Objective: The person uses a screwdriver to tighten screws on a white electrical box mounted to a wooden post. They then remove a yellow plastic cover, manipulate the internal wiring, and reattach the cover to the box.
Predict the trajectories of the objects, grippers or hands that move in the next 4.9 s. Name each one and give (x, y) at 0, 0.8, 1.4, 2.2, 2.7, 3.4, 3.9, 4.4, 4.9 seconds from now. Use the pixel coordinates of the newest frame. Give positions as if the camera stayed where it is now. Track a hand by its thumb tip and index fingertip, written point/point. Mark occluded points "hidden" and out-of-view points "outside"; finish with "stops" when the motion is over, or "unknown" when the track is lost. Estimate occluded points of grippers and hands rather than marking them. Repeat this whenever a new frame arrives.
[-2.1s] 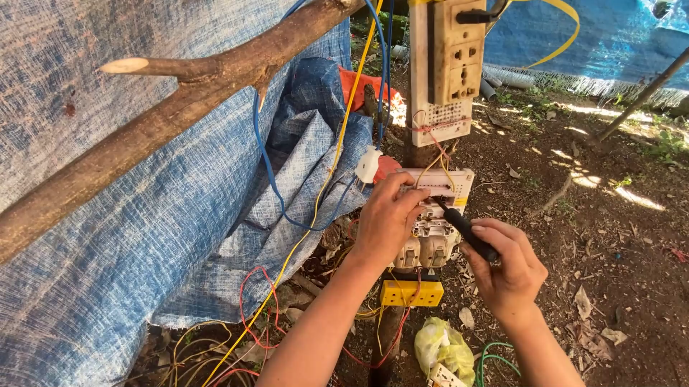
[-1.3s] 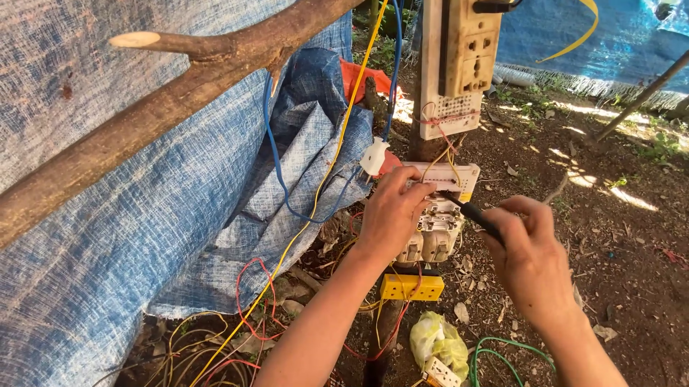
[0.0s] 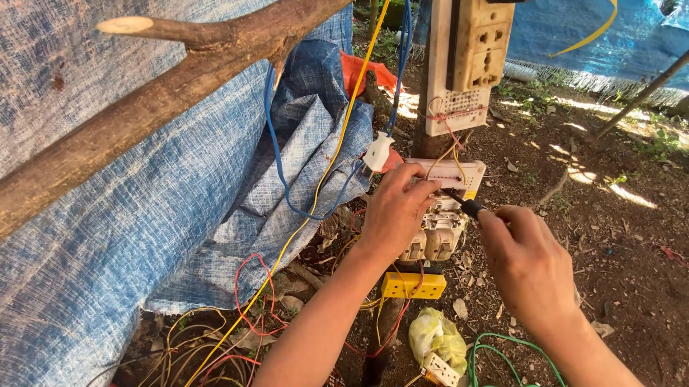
right hand: (485, 229)/(490, 216) (472, 229)/(484, 207) (477, 230)/(484, 208) (471, 224)/(481, 214) (482, 216)/(487, 205) (477, 230)/(473, 213) (480, 226)/(486, 215) (472, 222)/(476, 208) (460, 225)/(466, 212)

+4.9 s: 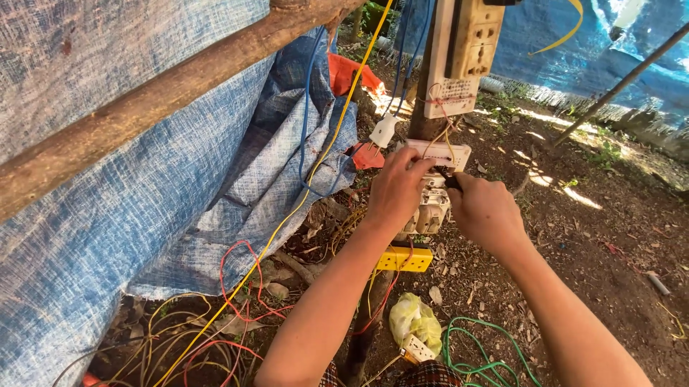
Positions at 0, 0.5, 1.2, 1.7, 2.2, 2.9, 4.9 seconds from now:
black-handled screwdriver: (453, 183) (489, 217) (491, 344) (587, 270) (496, 204) (493, 224) (490, 225)
left hand: (422, 179)/(431, 164) (380, 245)/(383, 222) outside (408, 244)/(412, 227) (426, 190)/(423, 160) (421, 189)/(419, 175) (467, 386)/(464, 384)
right hand: (448, 196)/(452, 187) (486, 238)/(493, 207) (466, 353)/(484, 317) (593, 281)/(598, 257) (493, 212)/(503, 203) (488, 234)/(504, 225) (490, 233)/(497, 226)

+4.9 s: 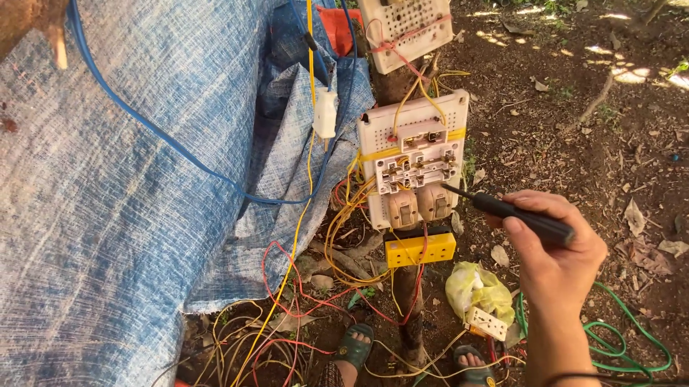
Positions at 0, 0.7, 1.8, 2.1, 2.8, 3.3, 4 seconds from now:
black-handled screwdriver: (506, 212) (473, 224) (483, 217) (551, 206) (477, 212) (433, 185) (486, 182)
left hand: outside (310, 232)/(314, 224) (393, 219)/(385, 186) (324, 199)/(317, 182) (335, 202)/(331, 188) (389, 193)/(380, 167) (393, 201)/(380, 166)
right hand: (506, 225)/(517, 210) (473, 233)/(484, 223) (482, 223)/(497, 213) (556, 220)/(575, 207) (484, 230)/(506, 216) (411, 195)/(428, 178) (484, 185)/(499, 174)

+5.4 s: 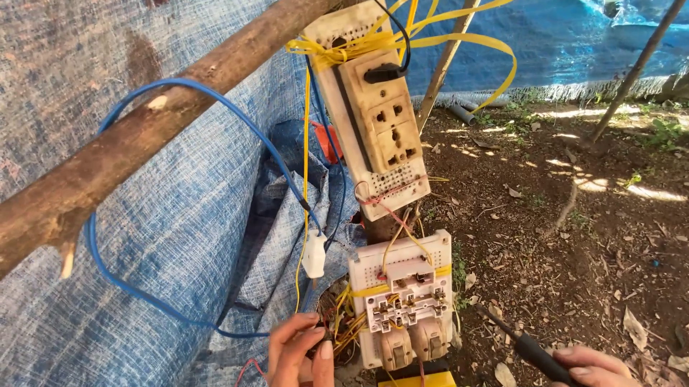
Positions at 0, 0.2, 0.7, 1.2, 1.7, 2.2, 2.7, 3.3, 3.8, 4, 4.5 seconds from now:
black-handled screwdriver: (532, 350) (533, 332) (498, 346) (460, 354) (435, 359) (428, 360) (429, 365) (426, 362) (425, 363) (430, 363) (437, 315)
left hand: (325, 340)/(326, 331) (331, 350)/(333, 338) (335, 337)/(340, 328) (358, 338)/(356, 324) (379, 335)/(368, 309) (381, 336)/(372, 314) (382, 339)/(373, 316) (386, 342)/(375, 317) (385, 340)/(373, 314) stops
right hand: (556, 381)/(576, 373) (529, 358)/(543, 353) (512, 381)/(523, 363) (466, 371)/(474, 356) (436, 383)/(443, 371) outside/(440, 378) outside/(443, 384) outside/(434, 378) (422, 386)/(432, 376) (433, 381)/(441, 371) (433, 311)/(436, 302)

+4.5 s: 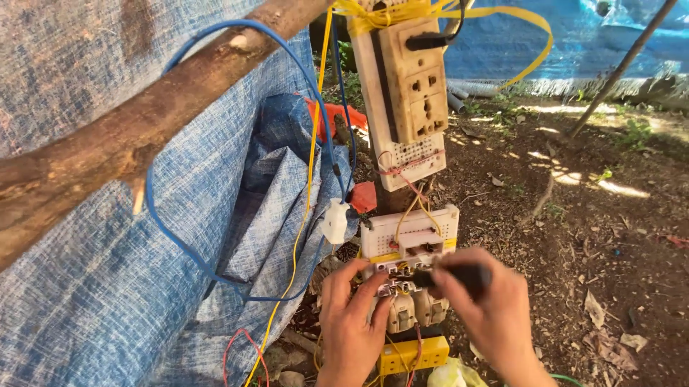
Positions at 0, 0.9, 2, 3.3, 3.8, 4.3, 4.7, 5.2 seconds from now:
black-handled screwdriver: (444, 278) (495, 315) (576, 336) (554, 338) (516, 349) (591, 361) outside outside
left hand: (394, 300)/(382, 272) (394, 299)/(385, 272) (392, 311)/(378, 290) (389, 310)/(386, 293) (358, 309)/(357, 296) outside/(220, 374) outside outside
right hand: (440, 275)/(443, 267) (500, 325)/(507, 317) (571, 354)/(590, 341) (548, 360)/(562, 349) (510, 367)/(516, 347) (577, 386)/(600, 380) outside outside

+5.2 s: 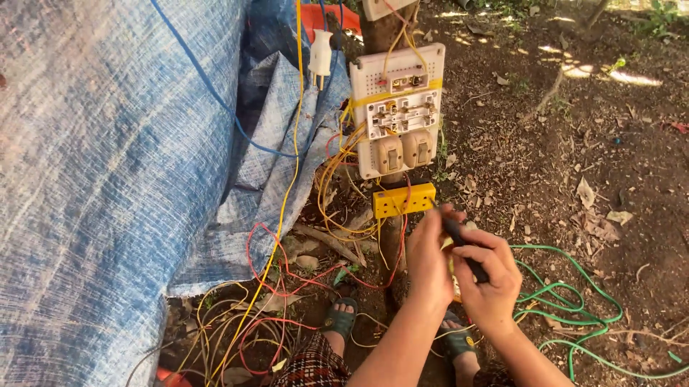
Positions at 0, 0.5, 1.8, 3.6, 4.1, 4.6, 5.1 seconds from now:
black-handled screwdriver: (456, 236) (483, 214) (536, 221) (492, 272) (482, 126) (453, 89) (449, 87)
left hand: (433, 213)/(452, 211) (469, 188)/(477, 182) (391, 153)/(358, 140) (443, 191)/(436, 191) (392, 110)/(387, 102) (392, 100)/(390, 95) (398, 96)/(391, 94)
right hand: (458, 253)/(458, 250) (498, 232)/(494, 224) (541, 229)/(552, 216) (480, 268)/(482, 274) (447, 127)/(449, 119) (415, 89)/(417, 86) (416, 88)/(418, 85)

